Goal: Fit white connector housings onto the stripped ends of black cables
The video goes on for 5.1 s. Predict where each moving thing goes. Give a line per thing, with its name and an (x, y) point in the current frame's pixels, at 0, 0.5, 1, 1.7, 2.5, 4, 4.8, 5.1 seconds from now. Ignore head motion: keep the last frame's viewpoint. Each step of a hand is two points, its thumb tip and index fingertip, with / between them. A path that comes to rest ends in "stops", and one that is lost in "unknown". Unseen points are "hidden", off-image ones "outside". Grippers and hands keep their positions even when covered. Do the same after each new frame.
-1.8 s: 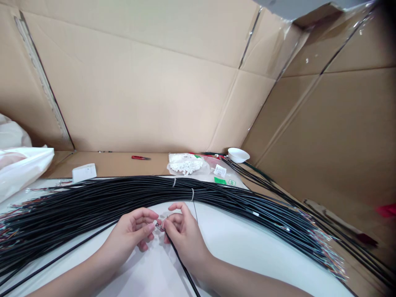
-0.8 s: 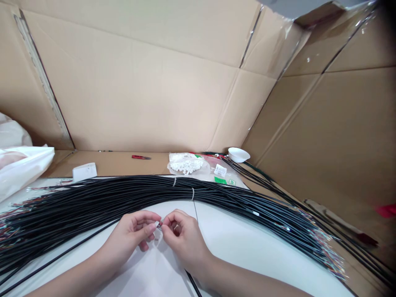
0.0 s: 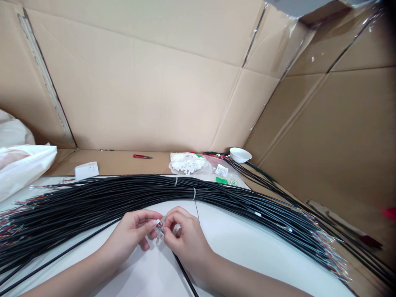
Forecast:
black cable: (186, 276) (190, 285) (193, 287) (193, 287) (191, 274) (189, 274) (192, 281) (195, 288)
left hand: (160, 220)/(164, 218) (161, 222)/(165, 219) (162, 222)/(167, 220) (162, 224)/(168, 220) (159, 217)/(164, 208) (159, 217)/(163, 217) (162, 222)/(167, 220) (162, 222)/(166, 219)
right hand: (169, 231)/(167, 234) (170, 233)/(166, 236) (169, 230)/(165, 235) (169, 229)/(165, 232) (168, 219)/(168, 228) (164, 224)/(162, 226) (166, 228)/(164, 233) (168, 228)/(166, 233)

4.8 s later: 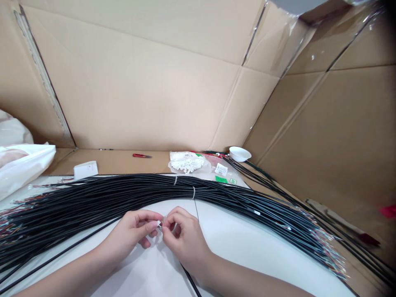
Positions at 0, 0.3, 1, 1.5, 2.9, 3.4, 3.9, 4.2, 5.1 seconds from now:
black cable: (191, 280) (194, 286) (194, 286) (195, 288) (194, 291) (192, 289) (190, 278) (186, 272) (183, 265)
left hand: (161, 221)/(166, 219) (161, 221)/(165, 218) (161, 221)/(166, 216) (163, 223)/(167, 219) (163, 224)/(167, 222) (164, 224)/(168, 223) (161, 220)/(165, 219) (159, 219)/(164, 217) (156, 215)/(162, 214)
right hand: (166, 227)/(164, 232) (167, 227)/(165, 232) (168, 227)/(167, 233) (167, 230)/(166, 234) (169, 228)/(167, 231) (168, 229)/(166, 230) (167, 223)/(164, 227) (168, 220)/(166, 229) (168, 219)/(165, 228)

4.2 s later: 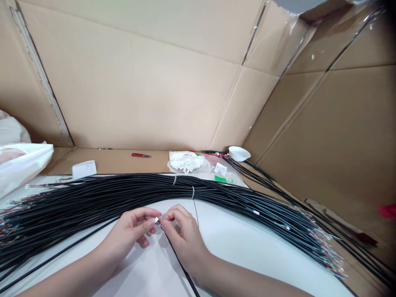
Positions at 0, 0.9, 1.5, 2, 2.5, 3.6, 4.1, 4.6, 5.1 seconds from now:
black cable: (185, 272) (181, 265) (181, 265) (180, 265) (184, 266) (188, 278) stops
right hand: (166, 220)/(164, 229) (167, 219)/(164, 228) (164, 219)/(163, 227) (164, 221)/(162, 230) (168, 223)/(166, 224) (166, 229)/(163, 233) (164, 232)/(161, 237) stops

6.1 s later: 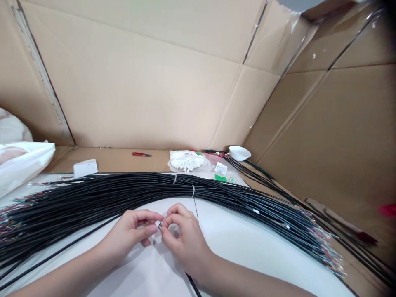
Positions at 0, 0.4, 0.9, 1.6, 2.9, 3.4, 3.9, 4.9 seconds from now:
black cable: (193, 285) (198, 291) (196, 289) (199, 293) (196, 286) (195, 285) (197, 288) hidden
left hand: (161, 226)/(166, 218) (161, 228)/(165, 220) (162, 227)/(167, 223) (162, 231)/(167, 223) (160, 221)/(163, 216) (160, 221)/(163, 217) (160, 224)/(163, 218) (161, 233)/(164, 230)
right hand: (166, 230)/(163, 235) (167, 229)/(163, 232) (166, 229)/(163, 234) (166, 229)/(163, 233) (169, 220)/(167, 217) (165, 223)/(163, 226) (166, 227)/(164, 233) (165, 231)/(163, 235)

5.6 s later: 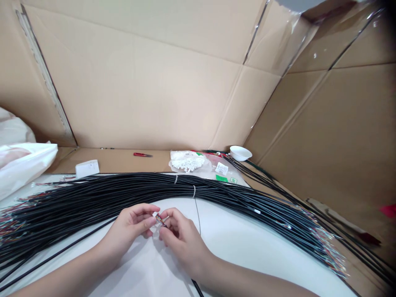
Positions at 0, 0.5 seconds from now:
black cable: (197, 288) (190, 275)
right hand: (163, 228)/(159, 221) (158, 223)/(160, 231)

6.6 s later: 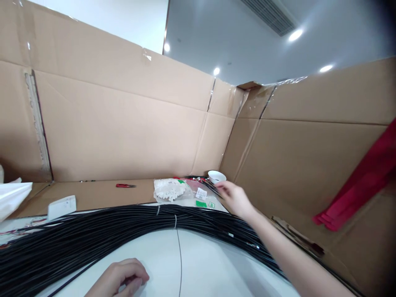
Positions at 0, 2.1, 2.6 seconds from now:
right hand: (221, 190)/(215, 188) (155, 246)/(160, 199) unknown

